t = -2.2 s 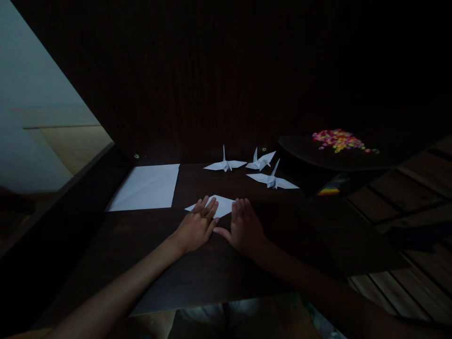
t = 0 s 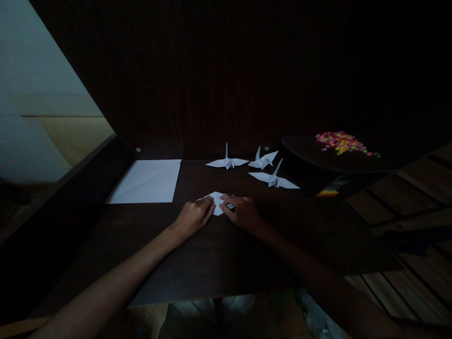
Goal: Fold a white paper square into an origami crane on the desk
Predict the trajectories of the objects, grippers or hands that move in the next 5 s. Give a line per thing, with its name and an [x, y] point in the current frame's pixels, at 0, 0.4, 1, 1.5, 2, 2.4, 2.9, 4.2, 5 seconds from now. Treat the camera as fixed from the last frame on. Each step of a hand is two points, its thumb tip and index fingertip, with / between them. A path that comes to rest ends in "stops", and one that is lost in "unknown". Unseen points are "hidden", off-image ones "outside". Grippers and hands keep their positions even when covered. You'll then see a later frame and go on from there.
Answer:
left hand: [213, 207]/[215, 205] [214, 206]/[215, 204] [214, 207]/[214, 208] [214, 206]/[214, 201] [214, 206]/[213, 208] [214, 206]/[213, 200] [214, 206]/[213, 204] [209, 205]/[214, 202] [204, 221]/[214, 207]

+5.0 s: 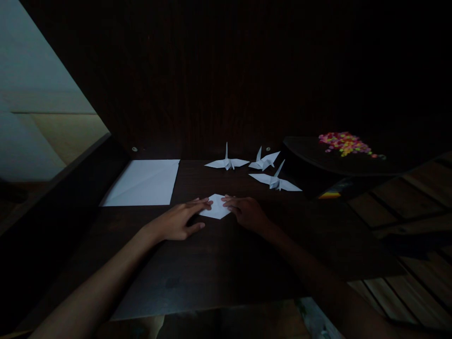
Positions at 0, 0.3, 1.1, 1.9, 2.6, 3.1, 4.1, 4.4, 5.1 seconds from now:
left hand: [203, 224]/[213, 210] [211, 238]/[218, 225] [222, 252]/[229, 226] [223, 251]/[229, 237] [224, 244]/[229, 235] [227, 246]/[228, 239] [226, 258]/[227, 248] [226, 257]/[226, 250] unknown
right hand: [230, 208]/[221, 208] [229, 202]/[228, 203] [230, 204]/[227, 203] [228, 211]/[223, 203] [232, 214]/[226, 211] [227, 215]/[226, 212] [224, 227]/[227, 211] [224, 230]/[227, 211] [223, 236]/[227, 210]

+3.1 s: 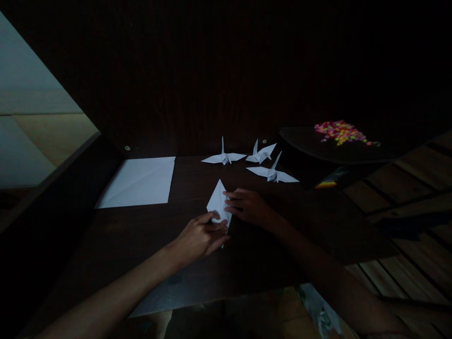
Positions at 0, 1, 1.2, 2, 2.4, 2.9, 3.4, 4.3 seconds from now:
left hand: [227, 240]/[228, 233] [227, 252]/[227, 242] [227, 250]/[227, 244] unknown
right hand: [226, 209]/[224, 207] [224, 222]/[226, 205] [224, 224]/[226, 205] [223, 231]/[226, 205] [221, 249]/[223, 203] [208, 243]/[220, 206] [213, 218]/[219, 216] [214, 203]/[213, 205]

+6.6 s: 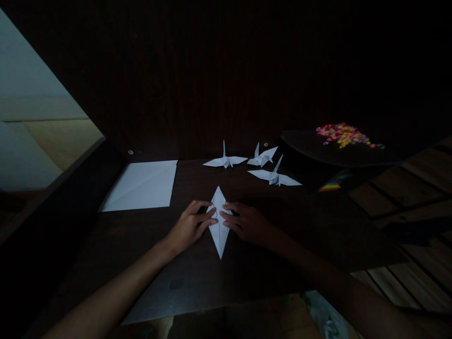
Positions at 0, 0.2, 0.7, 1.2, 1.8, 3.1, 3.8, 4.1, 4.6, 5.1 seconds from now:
left hand: [216, 222]/[220, 213] [216, 223]/[221, 213] [212, 218]/[221, 210] [212, 218]/[220, 209] [210, 212]/[218, 203] [213, 210]/[223, 207] [216, 220]/[224, 213] [216, 227]/[224, 213] [215, 229]/[221, 210] [215, 230]/[223, 214]

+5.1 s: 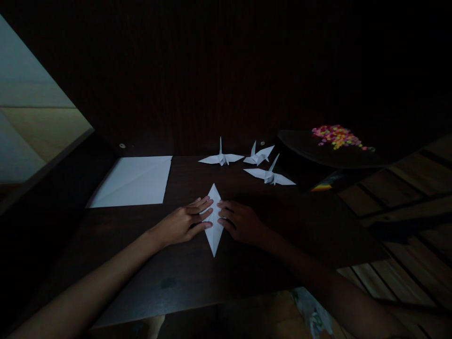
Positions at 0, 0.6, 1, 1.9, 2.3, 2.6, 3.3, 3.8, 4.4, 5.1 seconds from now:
left hand: [208, 228]/[218, 212] [208, 223]/[218, 212] [210, 225]/[215, 214] [209, 223]/[217, 213] [208, 222]/[216, 214] [209, 224]/[215, 201] [208, 220]/[211, 217] [210, 236]/[211, 215] [207, 222]/[212, 213] [206, 219]/[211, 204]

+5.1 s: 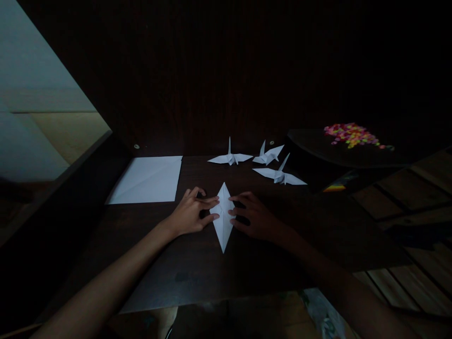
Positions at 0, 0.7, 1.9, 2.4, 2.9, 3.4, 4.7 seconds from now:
left hand: [216, 218]/[220, 202] [216, 230]/[221, 199] [214, 227]/[224, 206] [208, 221]/[217, 204] [211, 212]/[213, 211] [220, 224]/[231, 216] [222, 231]/[229, 221]

